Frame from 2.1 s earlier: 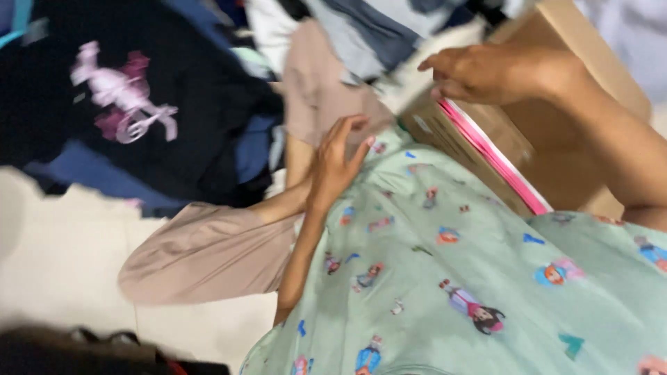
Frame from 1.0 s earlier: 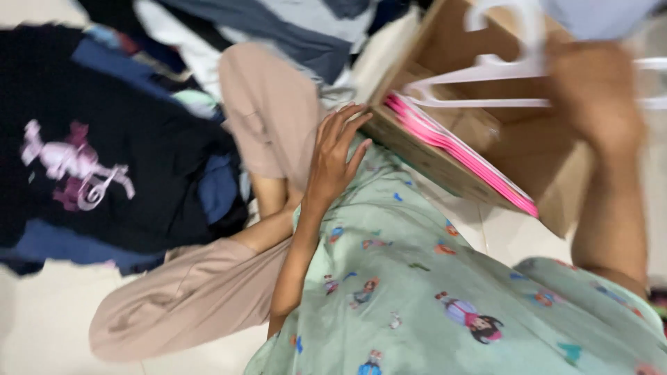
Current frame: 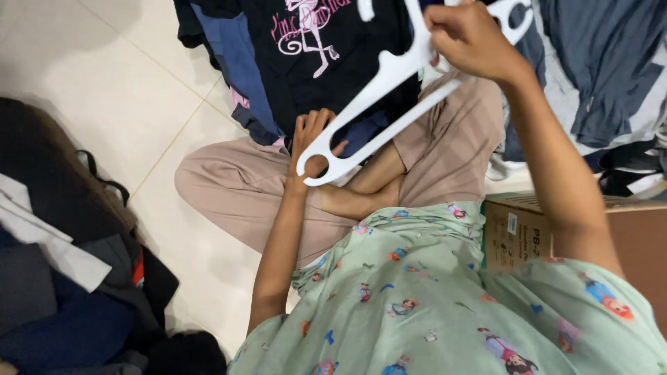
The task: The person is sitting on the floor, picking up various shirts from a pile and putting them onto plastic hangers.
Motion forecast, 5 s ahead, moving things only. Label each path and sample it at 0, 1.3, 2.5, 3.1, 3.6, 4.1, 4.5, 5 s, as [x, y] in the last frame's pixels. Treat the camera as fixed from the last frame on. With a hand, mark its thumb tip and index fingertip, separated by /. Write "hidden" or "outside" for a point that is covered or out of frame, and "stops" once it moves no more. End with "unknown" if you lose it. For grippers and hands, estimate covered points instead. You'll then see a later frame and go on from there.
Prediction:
white plastic hanger: [415, 78] [392, 166] [397, 117] [392, 125] [381, 114] [376, 114] [380, 116] [381, 117]
black Pink Panther T-shirt: [318, 42] [324, 46] [336, 24] [337, 59] [344, 69] [345, 74] stops
left hand: [344, 139]/[335, 125] [328, 82]/[327, 89] [379, 131]/[380, 136] [358, 141]/[364, 109] [384, 158]/[376, 90] [394, 164]/[427, 115] [374, 71]/[376, 62] [382, 66]/[375, 62]
right hand: [442, 37]/[438, 46] [390, 158]/[397, 132] [404, 99]/[406, 57] [403, 102]/[400, 54] [396, 102]/[400, 58] [404, 99]/[398, 51] [400, 110]/[401, 53] [393, 109]/[408, 47]

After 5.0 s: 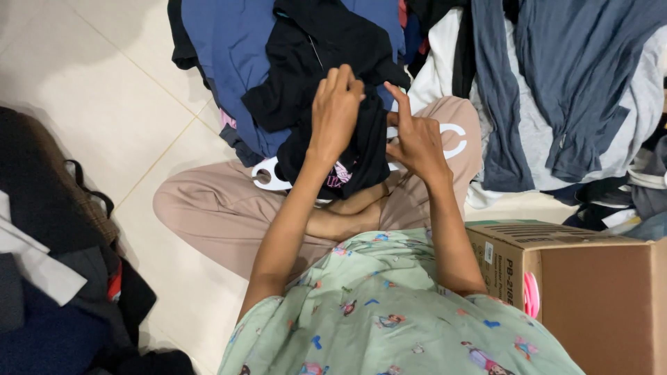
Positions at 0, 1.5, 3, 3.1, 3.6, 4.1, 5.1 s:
white plastic hanger: [363, 148] [368, 108] [332, 120] [343, 127] [356, 142] [366, 124] [395, 101]
black Pink Panther T-shirt: [328, 104] [351, 122] [361, 141] [361, 139] [349, 150] [350, 142] [355, 140]
left hand: [366, 100]/[359, 96] [358, 110]/[374, 96] [344, 116]/[340, 115] [354, 126]/[345, 122] [371, 145]/[349, 142] [369, 129]/[356, 121] [319, 129]/[317, 105]
right hand: [375, 140]/[389, 84] [418, 114]/[420, 79] [456, 142]/[452, 121] [451, 125]/[446, 115] [367, 151]/[367, 142] [377, 142]/[368, 118] [395, 124]/[393, 118]

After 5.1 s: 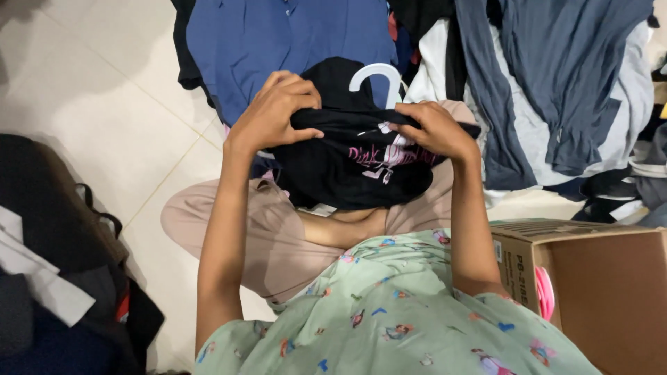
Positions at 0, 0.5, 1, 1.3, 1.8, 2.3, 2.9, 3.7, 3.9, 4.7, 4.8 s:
white plastic hanger: [392, 106] [398, 89] [408, 83] [409, 72] [415, 51] [424, 39] [411, 39] [390, 58] [380, 63] [350, 62] [352, 74]
black Pink Panther T-shirt: [356, 146] [362, 143] [361, 143] [362, 136] [370, 133] [367, 125] [363, 127] [360, 137] [357, 137] [351, 132] [351, 138]
left hand: [321, 136]/[318, 113] [318, 127]/[310, 110] [312, 132]/[309, 101] [304, 133]/[303, 106] [318, 129]/[292, 109] [304, 78]/[290, 82] [305, 71]/[325, 52] [317, 75]/[317, 92] [315, 71]/[308, 82] [291, 76]/[285, 80] [294, 83]/[286, 86]
right hand: [394, 128]/[391, 123] [400, 110]/[404, 98] [401, 103]/[412, 98] [405, 80]/[410, 90] [407, 63]/[416, 65] [414, 46]/[425, 60] [402, 45]/[411, 58] [432, 52]/[437, 62] [436, 63]/[443, 84] [456, 56]/[446, 64] [464, 51]/[456, 58]

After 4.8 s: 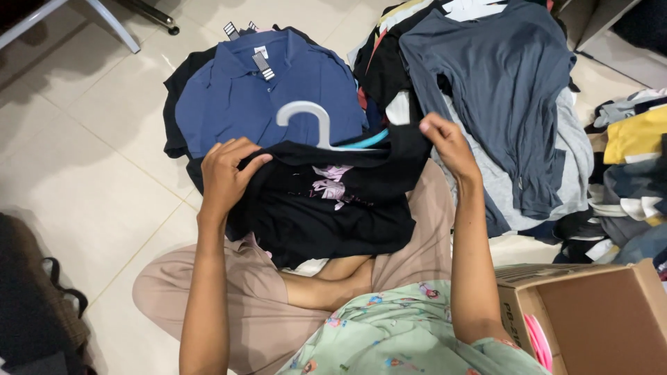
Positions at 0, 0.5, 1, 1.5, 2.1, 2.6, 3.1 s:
white plastic hanger: [325, 144] [342, 129] [360, 132] [377, 119] [376, 119] [370, 127] [359, 123]
left hand: [271, 153]/[265, 156] [285, 142]/[279, 146] [301, 140]/[298, 140] [259, 149]/[247, 146] [235, 144]/[257, 136] [270, 141]/[277, 138] [248, 143]/[242, 124]
right hand: [422, 121]/[417, 127] [418, 118]/[421, 116] [361, 140]/[369, 138] [393, 122]/[402, 132] [389, 118]/[399, 130] [383, 124]/[395, 133] [370, 120]/[385, 125]

